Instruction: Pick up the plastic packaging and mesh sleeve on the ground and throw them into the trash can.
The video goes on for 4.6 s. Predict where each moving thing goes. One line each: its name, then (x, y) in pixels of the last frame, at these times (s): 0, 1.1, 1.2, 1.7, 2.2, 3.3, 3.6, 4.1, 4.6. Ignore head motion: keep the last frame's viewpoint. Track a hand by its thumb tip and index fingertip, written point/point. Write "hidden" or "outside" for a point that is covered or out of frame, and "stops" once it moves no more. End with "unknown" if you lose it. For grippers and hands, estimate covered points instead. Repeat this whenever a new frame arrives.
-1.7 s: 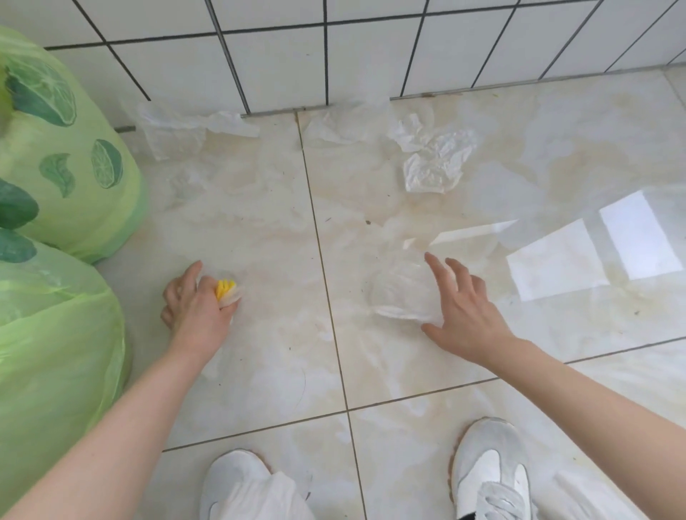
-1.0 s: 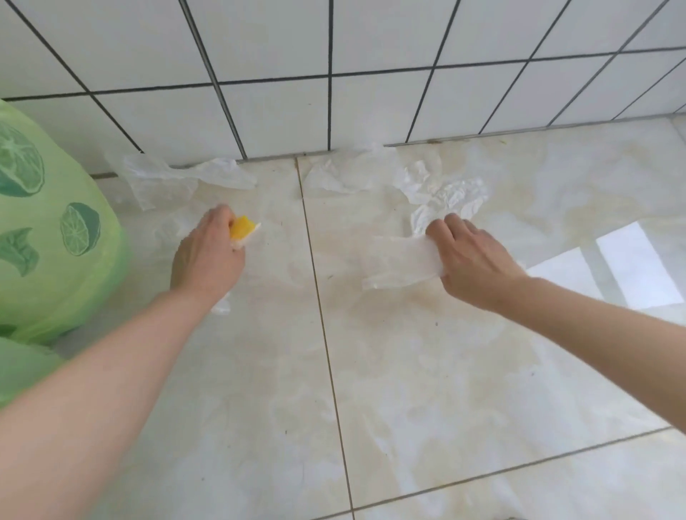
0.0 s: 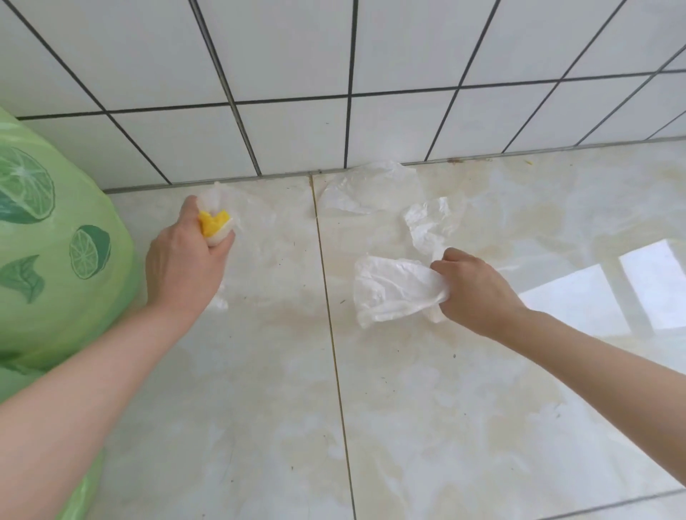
clear plastic wrapper with yellow patch: (215, 225) (239, 286) (242, 286) (245, 299) (65, 253) outside outside outside outside
translucent white plastic bag: (397, 289) (370, 221) (367, 223) (358, 262) (254, 218) outside outside outside outside
left hand: (222, 225)/(201, 215) (245, 297)/(227, 289) (241, 298)/(228, 288) (232, 312)/(236, 306) (70, 251)/(53, 234) outside outside outside (1, 308)/(14, 264)
right hand: (456, 289)/(447, 290) (413, 224)/(388, 183) (415, 221)/(393, 189) (408, 252)/(390, 235) (322, 221)/(308, 205) outside outside outside outside

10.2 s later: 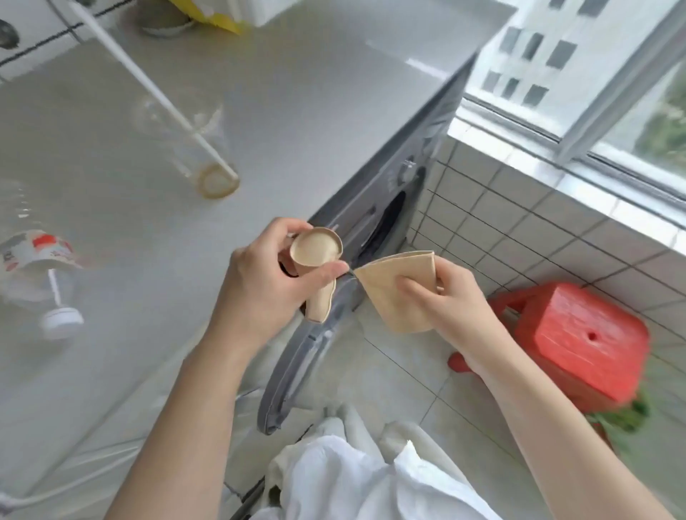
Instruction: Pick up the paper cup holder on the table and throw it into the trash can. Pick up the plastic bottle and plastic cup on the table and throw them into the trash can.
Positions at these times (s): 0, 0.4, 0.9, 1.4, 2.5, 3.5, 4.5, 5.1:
crushed brown paper cup: (317, 263) (568, 373) outside outside (592, 455) (577, 448) stops
flattened brown paper cup: (400, 289) (655, 453) outside outside (621, 471) (601, 468) stops
left hand: (349, 263)/(316, 236) (581, 398)/(556, 348) outside outside (606, 468)/(584, 452) (674, 454)/(677, 452) (469, 512)/(480, 509) (305, 387)/(309, 378)
right hand: (402, 279)/(393, 268) (648, 438)/(639, 423) outside outside (631, 478)/(628, 469) outside (536, 474)/(516, 459) (367, 350)/(351, 343)

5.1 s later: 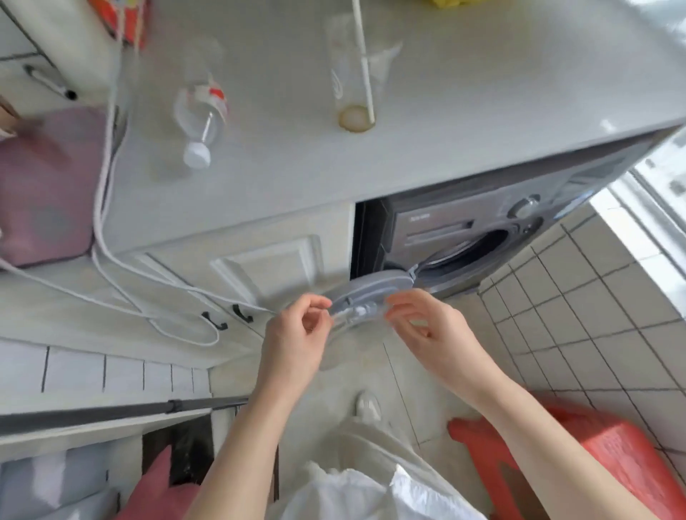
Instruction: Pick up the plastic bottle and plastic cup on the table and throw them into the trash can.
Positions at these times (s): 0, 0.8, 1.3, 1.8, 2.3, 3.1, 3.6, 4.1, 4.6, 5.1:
clear plastic bottle with red label: (202, 105) (210, 96) (220, 110) (294, 111) (456, 222) outside outside outside outside outside
clear plastic cup with straw: (359, 77) (359, 77) (360, 67) (392, 114) (557, 314) outside hidden outside outside outside
left hand: (325, 314)/(333, 308) (206, 96)/(203, 67) (224, 126)/(178, 75) (289, 132)/(255, 72) (445, 277)/(447, 194) outside outside outside outside outside
right hand: (395, 316)/(385, 303) (343, 115)/(390, 87) (327, 86)/(366, 50) (349, 127)/(396, 91) (499, 316)/(581, 293) outside unknown

